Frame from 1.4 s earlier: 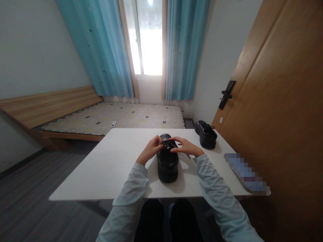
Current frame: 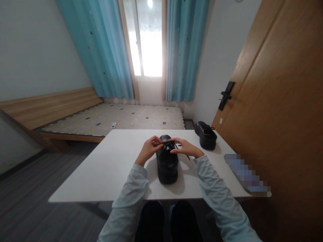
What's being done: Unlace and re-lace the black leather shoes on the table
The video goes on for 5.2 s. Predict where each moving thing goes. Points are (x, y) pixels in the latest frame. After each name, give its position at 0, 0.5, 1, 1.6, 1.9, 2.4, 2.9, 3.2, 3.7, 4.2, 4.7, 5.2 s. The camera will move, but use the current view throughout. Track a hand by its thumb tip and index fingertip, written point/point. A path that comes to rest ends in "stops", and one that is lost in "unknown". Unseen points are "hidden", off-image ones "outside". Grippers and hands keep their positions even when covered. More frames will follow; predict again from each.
black shoelace: (164, 144) (164, 145) (161, 141) (161, 141) (160, 141) (161, 141) (167, 144) (168, 143) (171, 143) stops
left hand: (163, 145)/(161, 144) (163, 147)/(161, 145) (158, 141)/(151, 139) (155, 137)/(152, 137) (155, 137)/(152, 137) (154, 136)/(152, 137) (153, 136)/(155, 140) (159, 139)/(159, 142) (164, 144)/(163, 143) stops
right hand: (170, 152)/(167, 142) (171, 153)/(167, 142) (171, 153)/(167, 142) (171, 153)/(167, 142) (171, 152)/(167, 142) (171, 152)/(167, 142) (172, 145)/(170, 141) (174, 141)/(173, 142) (171, 143)/(173, 143) (171, 142)/(174, 144) (172, 140)/(174, 140) (174, 143)/(174, 138)

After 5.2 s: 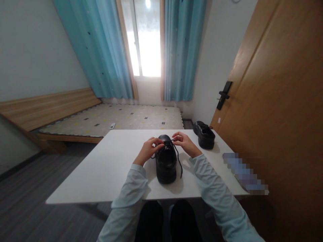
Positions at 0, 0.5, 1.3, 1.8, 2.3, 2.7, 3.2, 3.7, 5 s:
left hand: (164, 145)/(163, 144) (164, 145)/(163, 144) (163, 145)/(163, 144) (161, 144)/(163, 144) (158, 143)/(162, 144) (158, 143)/(162, 144) (159, 143)/(163, 144) (161, 144)/(163, 144) (157, 142)/(160, 141)
right hand: (172, 143)/(173, 138) (175, 141)/(175, 136) (177, 140)/(174, 139) (176, 142)/(177, 142) (183, 136)/(185, 136) (188, 131)/(189, 131) (191, 128)/(194, 128) (193, 128)/(194, 127) (172, 143)/(169, 141)

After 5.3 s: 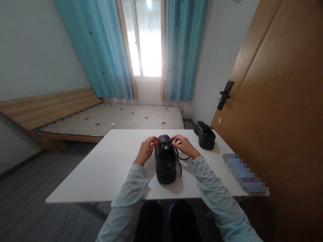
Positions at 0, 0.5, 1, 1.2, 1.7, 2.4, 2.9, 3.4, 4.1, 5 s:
black shoelace: (174, 147) (173, 147) (171, 143) (169, 143) (168, 143) (168, 143) (165, 141) (164, 141) (165, 141) (166, 143)
left hand: (158, 142)/(160, 142) (161, 143)/(159, 145) (160, 141)/(159, 143) (160, 141)/(159, 140) (161, 144)/(159, 145) (161, 144)/(157, 143) (156, 139)/(152, 139) (154, 136)/(150, 138) (160, 143)/(156, 146) (149, 134)/(150, 139)
right hand: (172, 143)/(170, 142) (171, 142)/(170, 142) (169, 148)/(168, 141) stops

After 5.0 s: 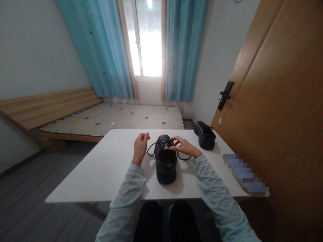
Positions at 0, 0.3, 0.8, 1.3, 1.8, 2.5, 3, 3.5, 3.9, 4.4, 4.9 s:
black shoelace: (166, 143) (166, 143) (167, 142) (168, 142) (172, 143) (175, 143) (177, 142) (174, 143) (167, 140) (166, 141) (159, 139)
left hand: (148, 133)/(150, 139) (157, 138)/(159, 139) (158, 141)/(158, 143) (158, 142)/(157, 143) (158, 142)/(157, 143) (158, 142)/(157, 144) (158, 141)/(156, 143) (157, 140)/(156, 142) (156, 137)/(154, 139) (157, 145)/(158, 144) (149, 138)/(150, 138)
right hand: (169, 149)/(169, 141) (170, 146)/(169, 141) (170, 143)/(169, 141) (170, 145)/(169, 141) (173, 142)/(172, 141) (181, 137)/(181, 132) (185, 135)/(185, 134) (168, 152)/(166, 136) (168, 153)/(165, 139) stops

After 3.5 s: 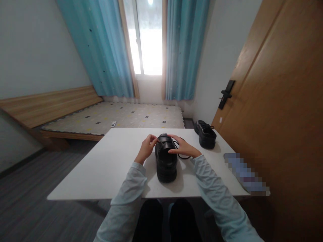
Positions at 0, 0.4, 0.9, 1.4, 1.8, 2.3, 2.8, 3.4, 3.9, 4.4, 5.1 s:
black shoelace: (175, 143) (168, 139) (166, 140) (159, 138) (152, 135) (139, 139) (142, 140) (146, 141) (134, 137) (147, 143) (137, 144)
left hand: (158, 139)/(156, 140) (156, 136)/(155, 138) (157, 144)/(159, 143) (150, 137)/(150, 137) (142, 131)/(141, 132) (117, 130)/(125, 133) unknown

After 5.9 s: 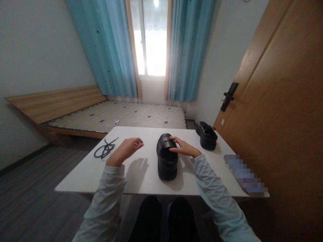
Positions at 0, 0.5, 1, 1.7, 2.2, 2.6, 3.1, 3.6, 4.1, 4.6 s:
gray insole: hidden hidden hidden hidden hidden hidden hidden (169, 152) (169, 151) (165, 140)
left hand: (143, 146)/(142, 146) (171, 155)/(173, 156) (171, 153)/(171, 154) (170, 157)/(171, 158) (171, 152)/(172, 154) (174, 152)/(176, 151) (172, 152)/(173, 151) (169, 148)/(171, 149) (166, 145)/(169, 143) (161, 129)/(164, 126)
right hand: (170, 150)/(169, 139) (170, 150)/(168, 139) (171, 149)/(168, 139) (171, 149)/(168, 139) (171, 149)/(168, 139) (171, 148)/(169, 139) (171, 148)/(168, 139) (170, 148)/(168, 139) (172, 145)/(167, 138) (168, 151)/(166, 146)

